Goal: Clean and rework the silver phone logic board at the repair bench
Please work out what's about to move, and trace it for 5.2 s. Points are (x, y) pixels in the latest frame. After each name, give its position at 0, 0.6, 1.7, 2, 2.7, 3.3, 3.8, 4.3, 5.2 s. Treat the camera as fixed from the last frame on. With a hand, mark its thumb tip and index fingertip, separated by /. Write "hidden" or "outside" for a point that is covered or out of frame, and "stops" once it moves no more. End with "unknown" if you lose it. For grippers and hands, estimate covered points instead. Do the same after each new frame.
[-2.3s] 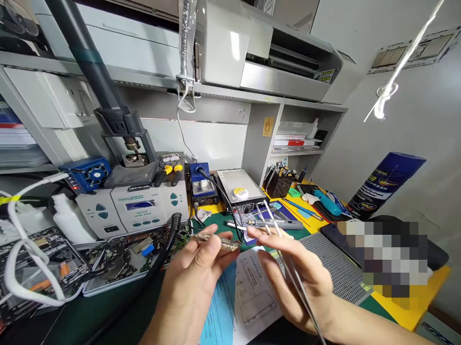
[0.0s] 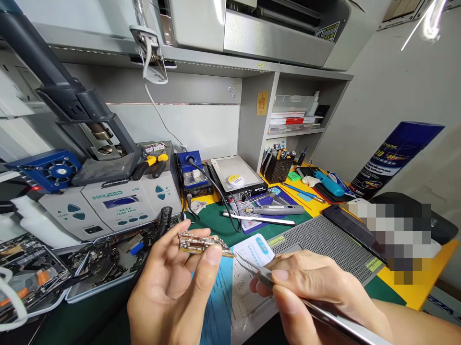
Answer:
silver phone logic board: (203, 245) (203, 245) (205, 243) (205, 243) (201, 241) (200, 241) (202, 242) (213, 248) (233, 247)
long metal tweezers: (310, 305) (321, 292) (330, 272) (330, 276) (318, 300) (325, 285) (323, 284) (324, 267) (307, 234)
left hand: (215, 239)/(187, 222) (213, 237)/(188, 223) (219, 243)/(192, 222) (218, 242)/(190, 222) (217, 237)/(196, 225) (218, 236)/(197, 225) (219, 234)/(198, 224) (234, 252)/(203, 219) (193, 231)/(217, 229)
right hand: (275, 289)/(277, 281) (273, 274)/(267, 280) (269, 258)/(271, 269) (268, 259)/(270, 272) (266, 269)/(259, 273) (264, 271)/(262, 280) (270, 267)/(269, 272) (278, 246)/(271, 246) (253, 222)/(252, 210)

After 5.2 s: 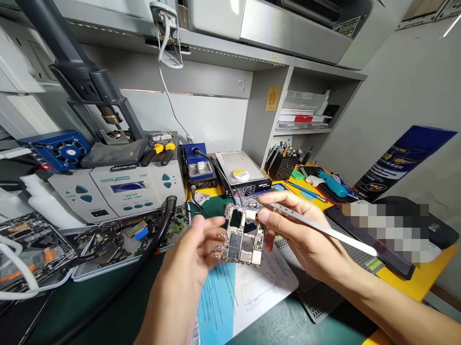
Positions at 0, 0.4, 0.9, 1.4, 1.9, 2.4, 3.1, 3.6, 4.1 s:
silver phone logic board: (241, 236) (245, 247) (231, 239) (229, 236) (230, 237) (230, 238) (222, 233) stops
long metal tweezers: (317, 226) (293, 214) (326, 238) (324, 240) (309, 240) (310, 240) (320, 279) (306, 284) (316, 270)
left hand: (204, 217)/(224, 219) (233, 231)/(269, 237) (219, 224)/(245, 222) (212, 224)/(238, 221) (212, 227)/(246, 222) (213, 228)/(244, 221) (207, 230)/(219, 225) unknown
right hand: (263, 213)/(260, 202) (256, 216)/(253, 205) (283, 214)/(279, 207) (272, 234)/(279, 247) (271, 237)/(278, 247) (270, 236)/(278, 246) (267, 259)/(278, 265) (266, 277)/(269, 279) (264, 262)/(263, 254)

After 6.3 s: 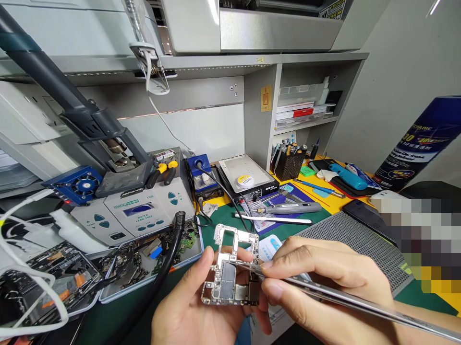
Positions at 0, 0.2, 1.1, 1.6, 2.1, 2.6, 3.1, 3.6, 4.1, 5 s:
silver phone logic board: (233, 267) (234, 267) (210, 250) (207, 257) (198, 248) (183, 241) (186, 256) (187, 260) (183, 262) (183, 262)
long metal tweezers: (331, 294) (332, 294) (312, 195) (314, 266) (312, 258) stops
gray rotary grinding pen: (297, 208) (297, 208) (297, 208) (297, 208) (297, 208) (254, 323) (240, 332) (232, 329) (228, 336) (218, 340)
left hand: (214, 247)/(246, 249) (215, 249)/(244, 251) (199, 241)/(217, 238) (201, 250)/(214, 225) (184, 231)/(209, 215) (157, 228)/(190, 210) (159, 242)/(196, 221) (159, 245)/(197, 228) (157, 248)/(193, 232) (155, 251)/(192, 230)
right hand: (266, 287)/(264, 295) (266, 285)/(261, 284) (287, 181)/(284, 180) (315, 247)/(288, 238) (300, 211)/(301, 208) (211, 251)/(204, 302) (221, 290)/outside (223, 340)/(223, 329) (208, 304)/(226, 342) (205, 324)/(216, 341)

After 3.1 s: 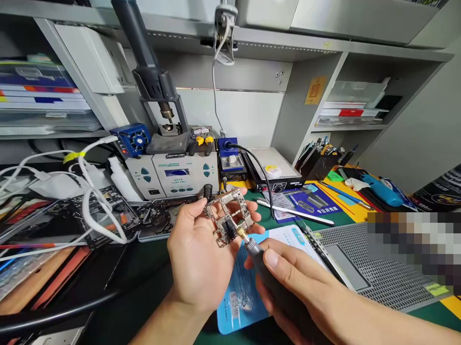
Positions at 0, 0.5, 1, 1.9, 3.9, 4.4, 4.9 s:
gray rotary grinding pen: (277, 286) (270, 278) (269, 279) (266, 277) (274, 285) (279, 281) (279, 276)
left hand: (207, 199)/(240, 190) (205, 202)/(241, 196) (204, 203)/(241, 196) (202, 206)/(238, 195) (213, 199)/(245, 192) stops
right hand: (259, 251)/(270, 299) (272, 282)/(252, 283) (257, 254)/(261, 290) (268, 262)/(253, 287) (269, 269)/(248, 286) (272, 259)/(257, 292) (265, 248)/(268, 282)

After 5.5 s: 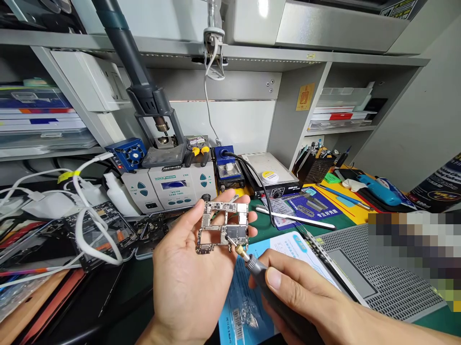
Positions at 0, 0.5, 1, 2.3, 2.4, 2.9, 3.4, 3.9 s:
left hand: (209, 202)/(231, 194) (210, 202)/(232, 194) (211, 204)/(234, 200) (214, 203)/(240, 205) (214, 202)/(240, 204) (215, 205)/(242, 206) (213, 202)/(248, 211) (209, 200)/(242, 205)

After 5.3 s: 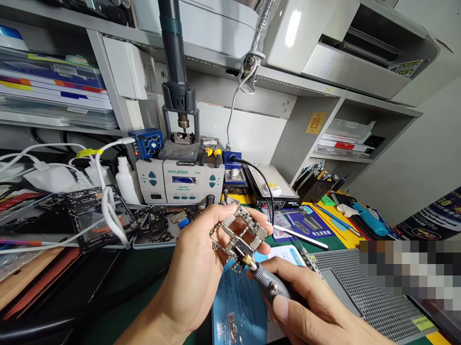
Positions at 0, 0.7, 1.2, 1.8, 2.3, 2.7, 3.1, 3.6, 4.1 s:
silver phone logic board: (240, 236) (235, 229) (234, 230) (233, 230) (233, 231) (233, 231) (232, 231) (225, 226) (229, 227)
left hand: (234, 203)/(265, 218) (227, 197)/(254, 204) (223, 200)/(254, 207) (222, 201)/(252, 207) (222, 202)/(252, 205) (223, 203)/(253, 208) (221, 201)/(250, 205) (216, 199)/(241, 200) (216, 203)/(243, 203)
right hand: (272, 292)/(255, 271) (272, 286)/(256, 272) (273, 291)/(256, 280) (274, 291)/(257, 276) (273, 289)/(258, 279) (273, 292)/(258, 280) (272, 291)/(257, 275) (278, 305)/(260, 282) (279, 302)/(260, 277)

